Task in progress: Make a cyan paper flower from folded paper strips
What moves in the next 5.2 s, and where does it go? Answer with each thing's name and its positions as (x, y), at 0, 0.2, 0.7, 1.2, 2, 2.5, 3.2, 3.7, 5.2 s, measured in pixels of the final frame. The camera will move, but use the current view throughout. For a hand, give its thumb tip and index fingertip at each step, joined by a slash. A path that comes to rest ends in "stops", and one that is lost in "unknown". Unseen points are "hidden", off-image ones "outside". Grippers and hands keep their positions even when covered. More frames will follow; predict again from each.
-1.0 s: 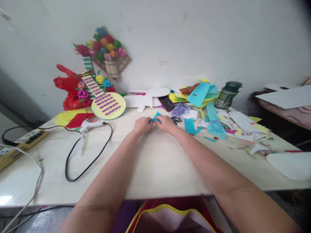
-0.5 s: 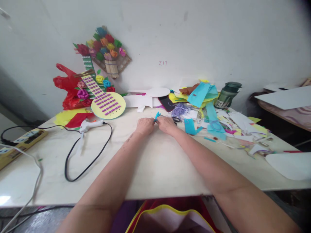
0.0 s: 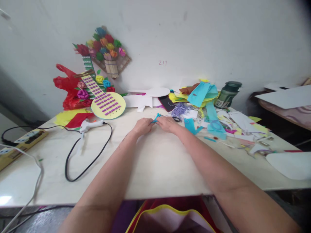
cyan folded paper strip flower: (156, 118) (156, 118) (156, 118) (155, 122) (154, 113) (148, 115) (151, 117) stops
left hand: (153, 123)/(152, 128) (153, 123)/(153, 125) (154, 123)/(153, 124) (155, 127)/(152, 131) (159, 117)/(160, 120) (148, 117)/(150, 120) (151, 119)/(150, 118) (151, 120)/(150, 119) (153, 121)/(153, 120)
right hand: (157, 122)/(157, 122) (157, 122)/(158, 122) (157, 122)/(157, 122) (157, 124)/(158, 126) (158, 118)/(156, 115) (153, 125)/(152, 122) (157, 119)/(155, 116) (157, 122)/(154, 118) (159, 120)/(155, 119)

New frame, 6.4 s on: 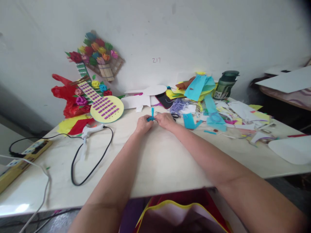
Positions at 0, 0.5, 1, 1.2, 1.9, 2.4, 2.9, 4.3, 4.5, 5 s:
left hand: (151, 122)/(153, 120) (152, 122)/(153, 121) (152, 121)/(153, 120) (152, 123)/(153, 123) (153, 124)/(154, 123) (153, 123)/(154, 124) (153, 124)/(155, 126) (151, 123)/(151, 121) stops
right hand: (156, 119)/(155, 120) (156, 119)/(154, 118) (155, 119)/(155, 119) (156, 120)/(154, 120) (156, 121)/(156, 121) (156, 120)/(156, 122) (158, 122)/(157, 123) (158, 117)/(153, 113) (157, 118)/(153, 115) (156, 119)/(156, 117)

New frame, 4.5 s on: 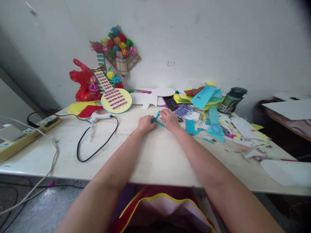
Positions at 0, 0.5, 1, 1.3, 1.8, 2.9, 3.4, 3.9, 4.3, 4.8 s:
right hand: (161, 118)/(158, 114) (161, 118)/(161, 117) (160, 121)/(160, 119) (160, 120)/(158, 119) stops

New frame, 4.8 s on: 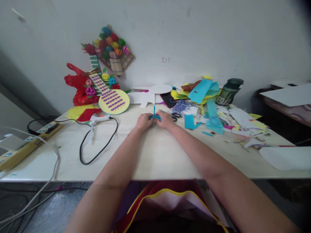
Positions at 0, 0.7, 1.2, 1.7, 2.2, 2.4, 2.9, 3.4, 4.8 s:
right hand: (157, 119)/(156, 116) (157, 119)/(156, 116) (159, 118)/(157, 118) (158, 119)/(158, 118) (158, 119)/(156, 119) (157, 119)/(156, 118) (161, 113)/(159, 110) (161, 110)/(161, 109) (157, 116)/(156, 117)

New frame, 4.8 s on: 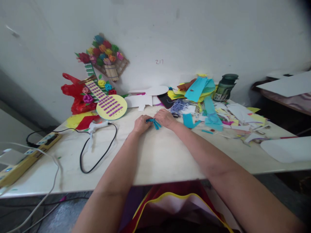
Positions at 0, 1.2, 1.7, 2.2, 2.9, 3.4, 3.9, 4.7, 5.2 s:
cyan folded paper strip flower: (154, 122) (152, 115) (154, 115) stops
left hand: (151, 122)/(153, 119) (153, 120)/(151, 113) (153, 120)/(154, 115) (154, 121)/(155, 117) (155, 118)/(155, 115) (152, 119)/(152, 114) (152, 120)/(150, 109) stops
right hand: (155, 118)/(154, 119) (156, 117)/(155, 117) (158, 117)/(156, 118) (159, 118)/(156, 120) (158, 116)/(158, 117) (155, 119)/(155, 118) (160, 113)/(158, 107) (158, 117)/(158, 116) (157, 116)/(157, 116)

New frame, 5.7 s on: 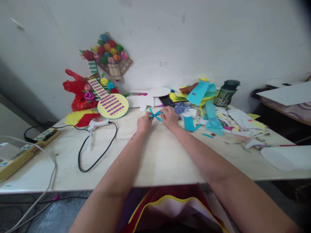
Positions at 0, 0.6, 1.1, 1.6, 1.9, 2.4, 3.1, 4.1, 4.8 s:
left hand: (152, 118)/(151, 114) (153, 119)/(153, 115) (154, 119)/(154, 116) (154, 119)/(153, 118) stops
right hand: (161, 113)/(160, 112) (159, 118)/(159, 117) (159, 117)/(159, 118) (158, 118)/(158, 117) (159, 118)/(158, 117) (159, 118)/(158, 118) (159, 118)/(159, 119) (160, 116)/(159, 113) (159, 119)/(157, 119)

